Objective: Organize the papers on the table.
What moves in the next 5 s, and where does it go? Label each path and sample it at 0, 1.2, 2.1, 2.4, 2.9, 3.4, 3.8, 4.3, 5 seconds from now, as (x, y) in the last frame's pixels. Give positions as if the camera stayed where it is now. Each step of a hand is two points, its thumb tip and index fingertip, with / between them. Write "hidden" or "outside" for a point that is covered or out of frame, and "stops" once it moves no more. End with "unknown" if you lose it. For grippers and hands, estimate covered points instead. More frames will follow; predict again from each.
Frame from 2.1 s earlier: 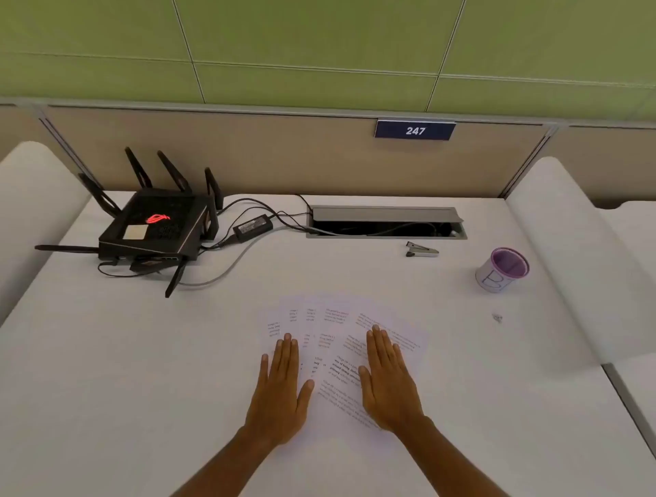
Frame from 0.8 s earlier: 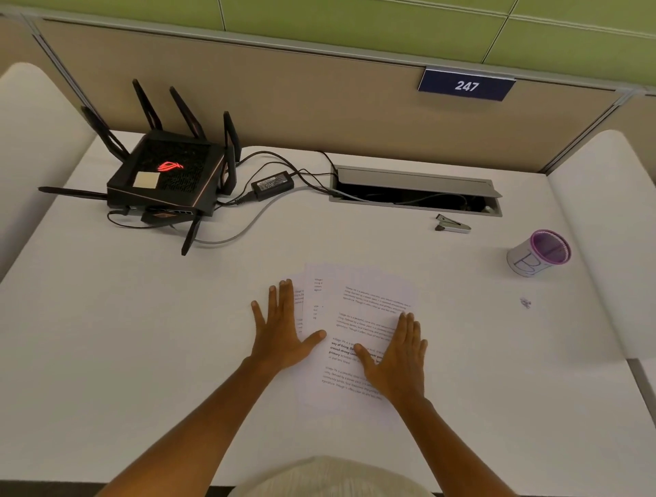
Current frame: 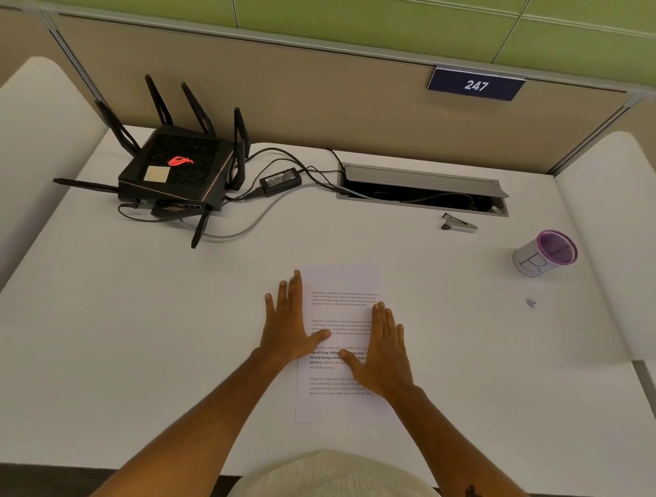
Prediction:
stack of printed white papers: (343, 338) (370, 297) (375, 288) (360, 293) (338, 288) (363, 308) (371, 306) (369, 312) (356, 312)
left hand: (334, 328)/(296, 274) (333, 297)/(322, 279) (347, 299)/(325, 272) (332, 297)/(320, 283) (328, 313)/(314, 291) (299, 304)/(287, 283) (316, 313)/(315, 300) (316, 311)/(312, 304) (324, 338)/(311, 322)
right hand: (340, 348)/(378, 305) (394, 303)/(403, 286) (390, 307)/(402, 287) (394, 316)/(395, 302) (387, 330)/(390, 315) (419, 312)/(416, 303) (418, 321)/(419, 310) (420, 318)/(418, 310) (396, 322)/(394, 309)

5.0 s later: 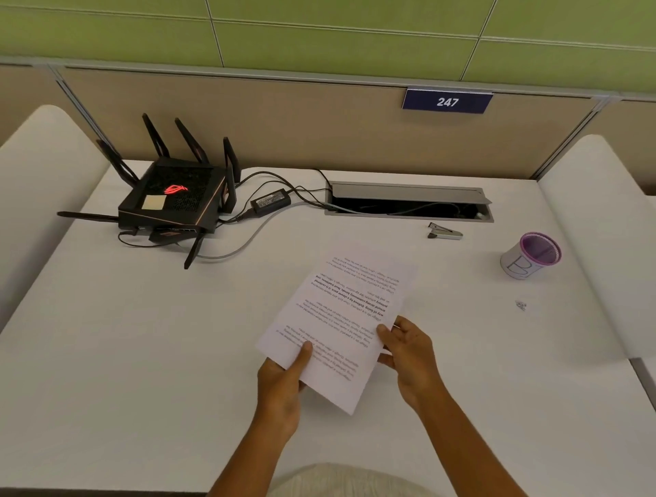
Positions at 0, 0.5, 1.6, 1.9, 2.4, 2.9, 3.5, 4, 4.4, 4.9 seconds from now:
stack of printed white papers: (339, 321) (343, 306) (330, 303) (311, 309) (348, 337) (354, 319) (356, 332) (364, 366) (366, 372) (368, 356)
left hand: (310, 347)/(298, 333) (313, 294)/(311, 282) (303, 316)/(302, 306) (303, 331)/(296, 314) (275, 328)/(274, 315) (295, 327)/(294, 319) (298, 344)/(294, 330) (313, 345)/(314, 330) (347, 310)/(353, 313) (344, 298)/(351, 300)
right hand: (379, 329)/(377, 316) (389, 310)/(384, 299) (390, 333)/(388, 324) (377, 345)/(378, 331) (408, 331)/(405, 321) (413, 325)/(414, 314) (418, 318)/(416, 309) (394, 310)/(392, 311) (379, 311)/(375, 309) (388, 281)/(389, 276)

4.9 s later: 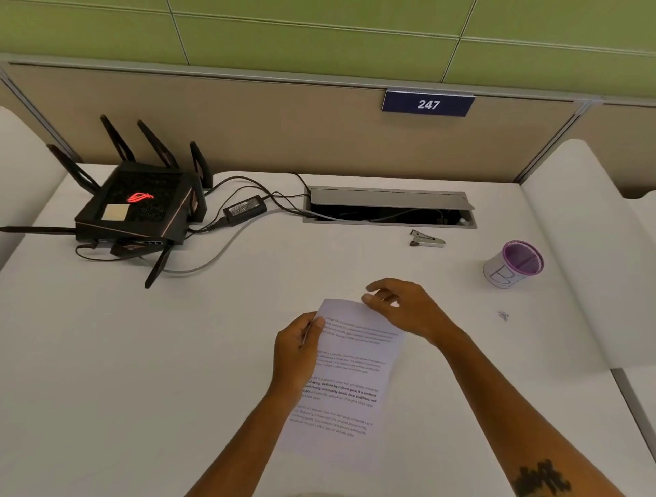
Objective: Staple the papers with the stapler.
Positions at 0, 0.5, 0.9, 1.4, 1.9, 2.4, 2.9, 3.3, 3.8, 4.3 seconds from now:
stack of printed white papers: (343, 381) (340, 371) (340, 364) (331, 376) (309, 404) (299, 429) (294, 440) (288, 444) (285, 450) (290, 449)
small silver stapler: (426, 240) (426, 240) (420, 240) (391, 270) (339, 312) (323, 338) (316, 351) (313, 355) stops
left hand: (318, 318)/(326, 319) (312, 316)/(320, 313) (311, 313)/(318, 309) (304, 317)/(311, 311) (299, 330)/(306, 327) (296, 348)/(303, 344) (293, 358)/(300, 355) (294, 360)/(299, 351) (307, 364)/(306, 357) (310, 365)/(307, 360)
right hand: (365, 299)/(367, 292) (415, 257)/(429, 232) (417, 249)/(419, 235) (383, 275)/(386, 260) (329, 322)/(325, 300) (315, 349)/(309, 326) (310, 360)/(304, 339) (310, 359)/(305, 344) (317, 358)/(309, 348) (315, 355)/(311, 350)

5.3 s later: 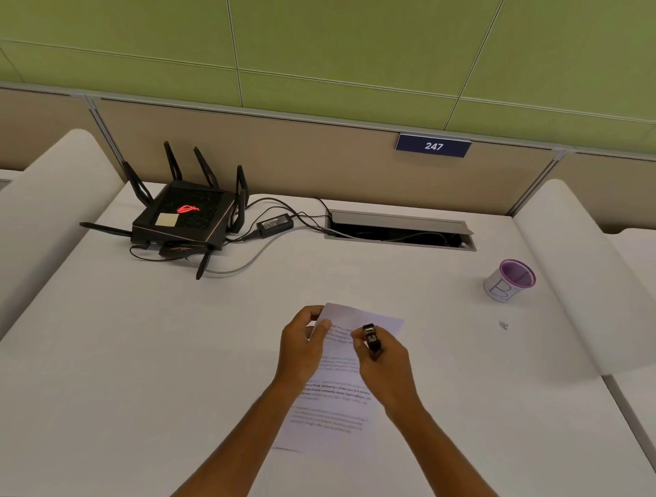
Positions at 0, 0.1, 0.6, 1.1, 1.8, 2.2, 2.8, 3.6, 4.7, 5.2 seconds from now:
stack of printed white papers: (336, 381) (339, 379) (353, 385) (353, 342) (347, 378) (332, 356) (319, 320) (307, 283) stops
small silver stapler: (372, 339) (366, 342) (378, 345) (399, 346) (398, 358) (394, 369) (370, 323) (349, 277) (347, 279) (368, 285)
left hand: (326, 318)/(326, 310) (330, 316)/(329, 307) (346, 330)/(352, 320) (377, 377)/(343, 317) (323, 353)/(331, 326) (307, 332)/(307, 308) (283, 318)/(281, 300) (276, 280)/(275, 266) (276, 281)/(267, 267) (315, 304)/(297, 281)
right hand: (357, 341)/(353, 334) (351, 341)/(347, 329) (354, 335)/(351, 345) (371, 335)/(364, 333) (367, 354)/(370, 345) (364, 364)/(371, 364) (350, 324)/(354, 326) (330, 283)/(341, 284) (336, 277)/(341, 282) (363, 287)/(362, 279)

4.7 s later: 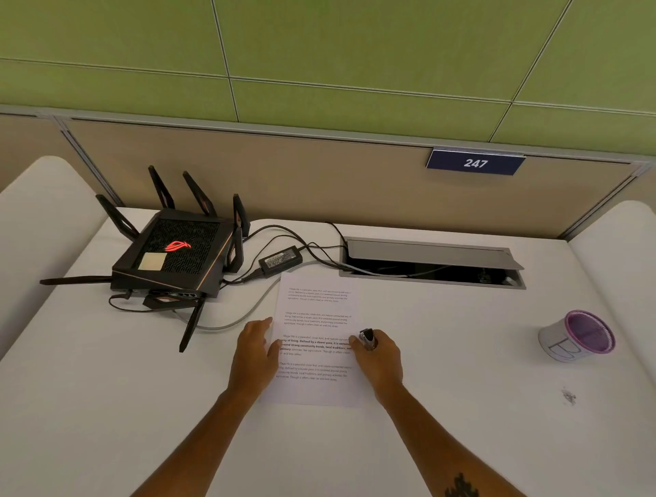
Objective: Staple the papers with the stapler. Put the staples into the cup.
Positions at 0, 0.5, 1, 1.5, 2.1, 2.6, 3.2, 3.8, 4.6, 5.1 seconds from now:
small silver stapler: (368, 338) (395, 347) (467, 332) (478, 302) (483, 304) stops
left hand: (280, 340)/(269, 321) (328, 378)/(306, 342) (385, 399)/(360, 357) (402, 408)/(377, 369) (432, 407)/(404, 366) (504, 434)/(468, 385) (538, 459)/(487, 394) (542, 463)/(490, 395) (533, 460)/(490, 394) (527, 455)/(488, 393)
right hand: (354, 336)/(360, 343) (388, 353)/(387, 339) (461, 343)/(464, 330) (480, 311)/(478, 301) (477, 347)/(488, 317) (537, 424)/(549, 390) (575, 424)/(598, 397) (586, 428)/(579, 386) (567, 414)/(562, 389) (576, 412)/(562, 406)

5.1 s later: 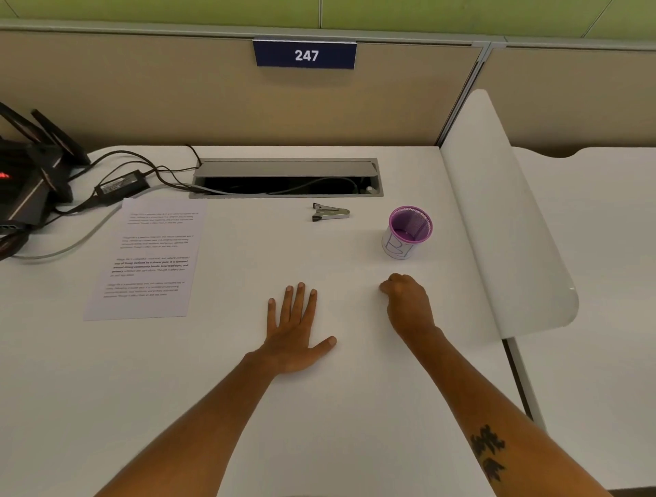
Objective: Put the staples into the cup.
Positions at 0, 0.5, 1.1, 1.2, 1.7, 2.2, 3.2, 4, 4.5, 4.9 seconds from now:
small pile of loose staples: (384, 288) (396, 284) (418, 222) (414, 221) (406, 226) hidden hidden hidden hidden hidden
right hand: (397, 299)/(388, 296) (403, 295)/(393, 284) (422, 225)/(422, 215) (416, 223)/(418, 217) (413, 219)/(415, 212) (415, 217)/(415, 211) (386, 311)/(394, 282) (391, 300)/(402, 281) (385, 292)/(389, 287) (386, 292)/(388, 292)

